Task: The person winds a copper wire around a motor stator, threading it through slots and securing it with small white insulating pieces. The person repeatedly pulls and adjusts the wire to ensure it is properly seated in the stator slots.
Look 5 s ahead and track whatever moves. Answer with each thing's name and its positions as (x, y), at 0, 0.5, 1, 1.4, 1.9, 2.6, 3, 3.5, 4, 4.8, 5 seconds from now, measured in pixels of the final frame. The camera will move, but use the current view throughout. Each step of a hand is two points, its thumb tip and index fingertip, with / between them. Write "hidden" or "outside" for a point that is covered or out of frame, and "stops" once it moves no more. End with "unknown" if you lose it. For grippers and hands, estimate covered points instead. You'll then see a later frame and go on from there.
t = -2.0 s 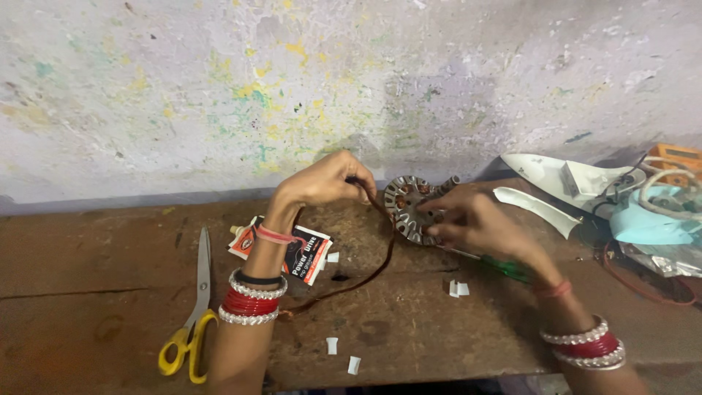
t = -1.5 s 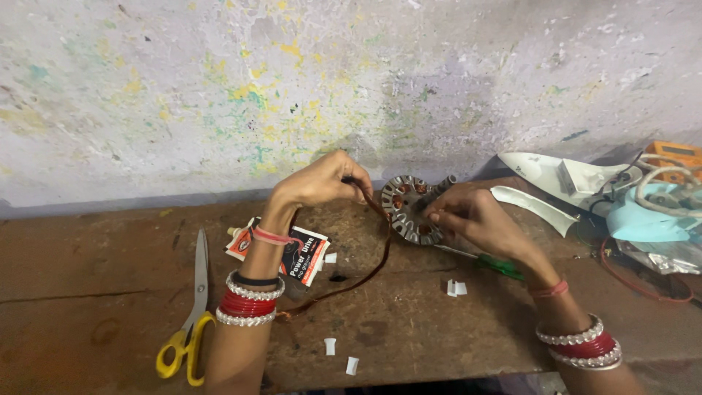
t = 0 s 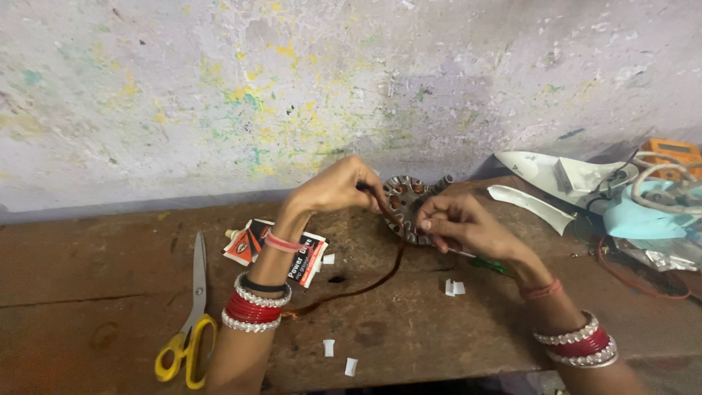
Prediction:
copper wire coil: (400, 250) (395, 249) (396, 249) (399, 248) (397, 248) (396, 248) (394, 249) (389, 246) stops
left hand: (374, 208)/(382, 205) (367, 198)/(379, 196) (366, 199)/(374, 200) (367, 202)/(380, 201) (365, 197)/(380, 196) (363, 192)/(380, 192) (362, 192)/(378, 191) (357, 191)/(369, 189) (352, 188)/(366, 185) (341, 187)/(361, 184) (343, 187)/(360, 185)
right hand: (427, 223)/(422, 231) (427, 227)/(425, 226) (439, 219)/(434, 214) (440, 224)/(438, 221) (441, 208)/(431, 204) (430, 217)/(418, 212) (450, 195)/(437, 187) (428, 232)/(413, 213) (429, 221)/(425, 216) (439, 230)/(430, 218) (436, 222)/(430, 216)

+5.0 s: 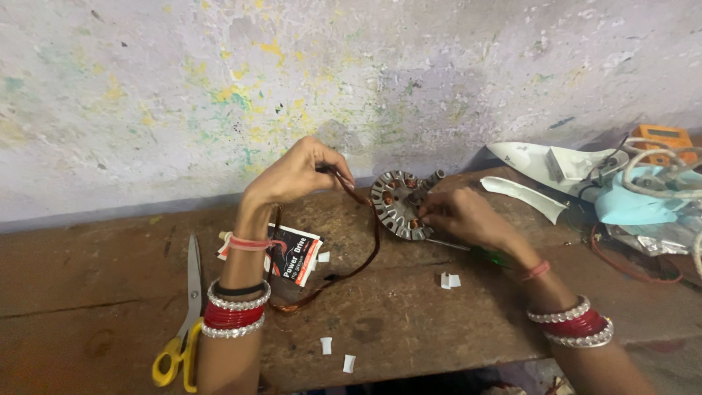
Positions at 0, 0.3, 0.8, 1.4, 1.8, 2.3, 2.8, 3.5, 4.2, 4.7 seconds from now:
right hand: (428, 217)/(422, 212) (426, 210)/(424, 206) (409, 215)/(425, 208) (438, 197)/(432, 194) (415, 213)/(415, 210) (416, 210)/(415, 209) (447, 195)/(434, 191) (444, 197)/(445, 204) (441, 201)/(455, 211) (433, 221)/(428, 212)

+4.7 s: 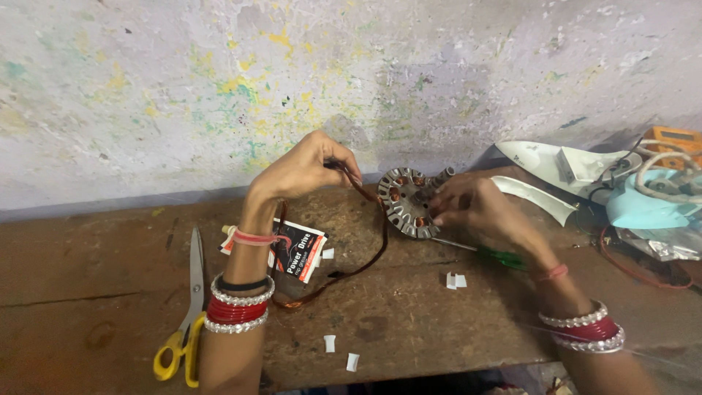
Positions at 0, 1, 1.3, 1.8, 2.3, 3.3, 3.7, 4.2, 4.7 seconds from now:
copper wire coil: (385, 241) (387, 242) (386, 241) (386, 242) (386, 242) (385, 241) (388, 241) (400, 236) (406, 230)
left hand: (346, 183)/(360, 180) (349, 185)/(361, 181) (349, 185)/(361, 180) (349, 185)/(361, 180) (348, 184)/(361, 180) (345, 182)/(360, 177) (348, 179)/(366, 174) (359, 176)/(372, 171) (366, 175)/(377, 167)
right hand: (443, 220)/(437, 211) (435, 218)/(428, 212) (435, 212)/(433, 216) (434, 208)/(439, 205) (441, 205)/(437, 203) (440, 216)/(446, 205) (407, 222)/(402, 211) (430, 200)/(428, 188) (445, 169)/(432, 147)

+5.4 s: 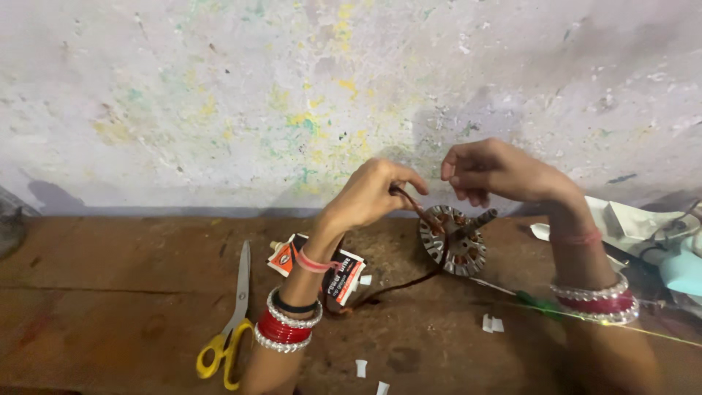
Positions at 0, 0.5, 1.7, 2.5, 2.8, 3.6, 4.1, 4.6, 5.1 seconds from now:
copper wire coil: (444, 257) (439, 261) (443, 258) (446, 259) (448, 256) (434, 257) (441, 260) (463, 253) (478, 258)
left hand: (413, 202)/(424, 186) (410, 199)/(418, 193) (404, 203)/(427, 190) (413, 197)/(419, 196) (407, 190)/(417, 190) (403, 189)/(410, 189) (398, 183)/(401, 184) (400, 192)/(398, 195) (399, 200)/(403, 189)
right hand: (452, 182)/(443, 183) (457, 200)/(439, 197) (447, 173)/(437, 175) (464, 145)/(454, 133) (489, 148)/(475, 162) (350, 352)/(354, 295) (376, 357)/(383, 299) (411, 364)/(438, 363) (453, 376)/(482, 379)

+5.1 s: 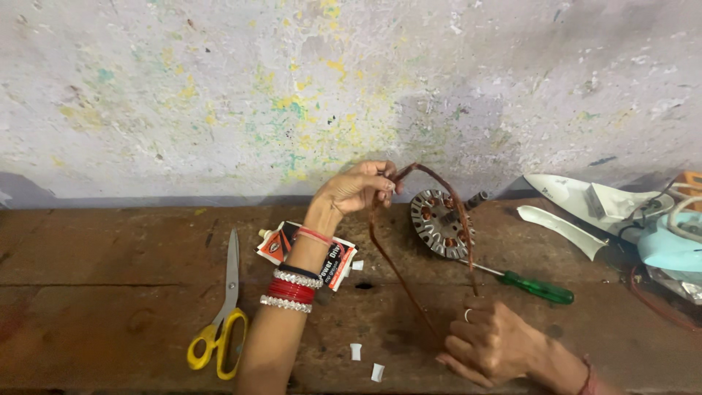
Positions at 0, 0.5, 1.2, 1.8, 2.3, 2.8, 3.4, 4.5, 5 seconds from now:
copper wire coil: (468, 239) (458, 245) (467, 241) (477, 186) (462, 186) (439, 170) (426, 174) (433, 192) (449, 194)
left hand: (390, 184)/(393, 174) (399, 208)/(406, 187) (403, 176)/(400, 175) (391, 176)/(400, 173) (358, 138)/(391, 183) (350, 160)/(361, 170) (332, 155)/(340, 164) (324, 146)/(357, 162) (418, 142)/(389, 86)
right hand: (447, 354)/(474, 355) (446, 369)/(467, 359) (477, 349)/(501, 351) (607, 125)/(598, 175) (541, 73)/(541, 91) (520, 96)/(524, 113) (504, 111)/(493, 120) (496, 113)/(495, 115) (489, 104)/(482, 116)

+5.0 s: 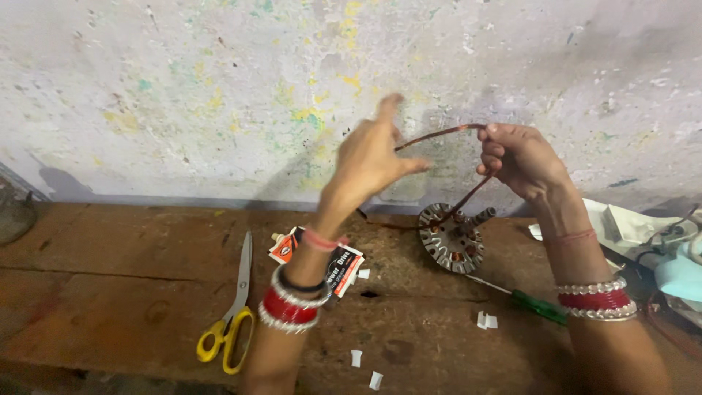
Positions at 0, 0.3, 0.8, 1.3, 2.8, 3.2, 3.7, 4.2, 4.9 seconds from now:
copper wire coil: (450, 213) (444, 133) (443, 133) (460, 129) (387, 146) (404, 205) (388, 210) (411, 213) (379, 147)
left hand: (421, 161)/(395, 106) (394, 169)/(399, 158) (387, 159)/(396, 167) (398, 159)/(405, 169) (428, 181)/(410, 119) (398, 150)/(393, 107) (378, 158)/(388, 123) (376, 161)/(382, 122) (306, 123)/(313, 91)
right hand: (493, 127)/(486, 138) (514, 118)/(516, 126) (518, 125)/(520, 130) (541, 112)/(540, 120) (437, 151)/(417, 150) (445, 135)/(396, 149) (419, 165)/(424, 125) (390, 179)/(389, 135) (411, 163)/(398, 160)

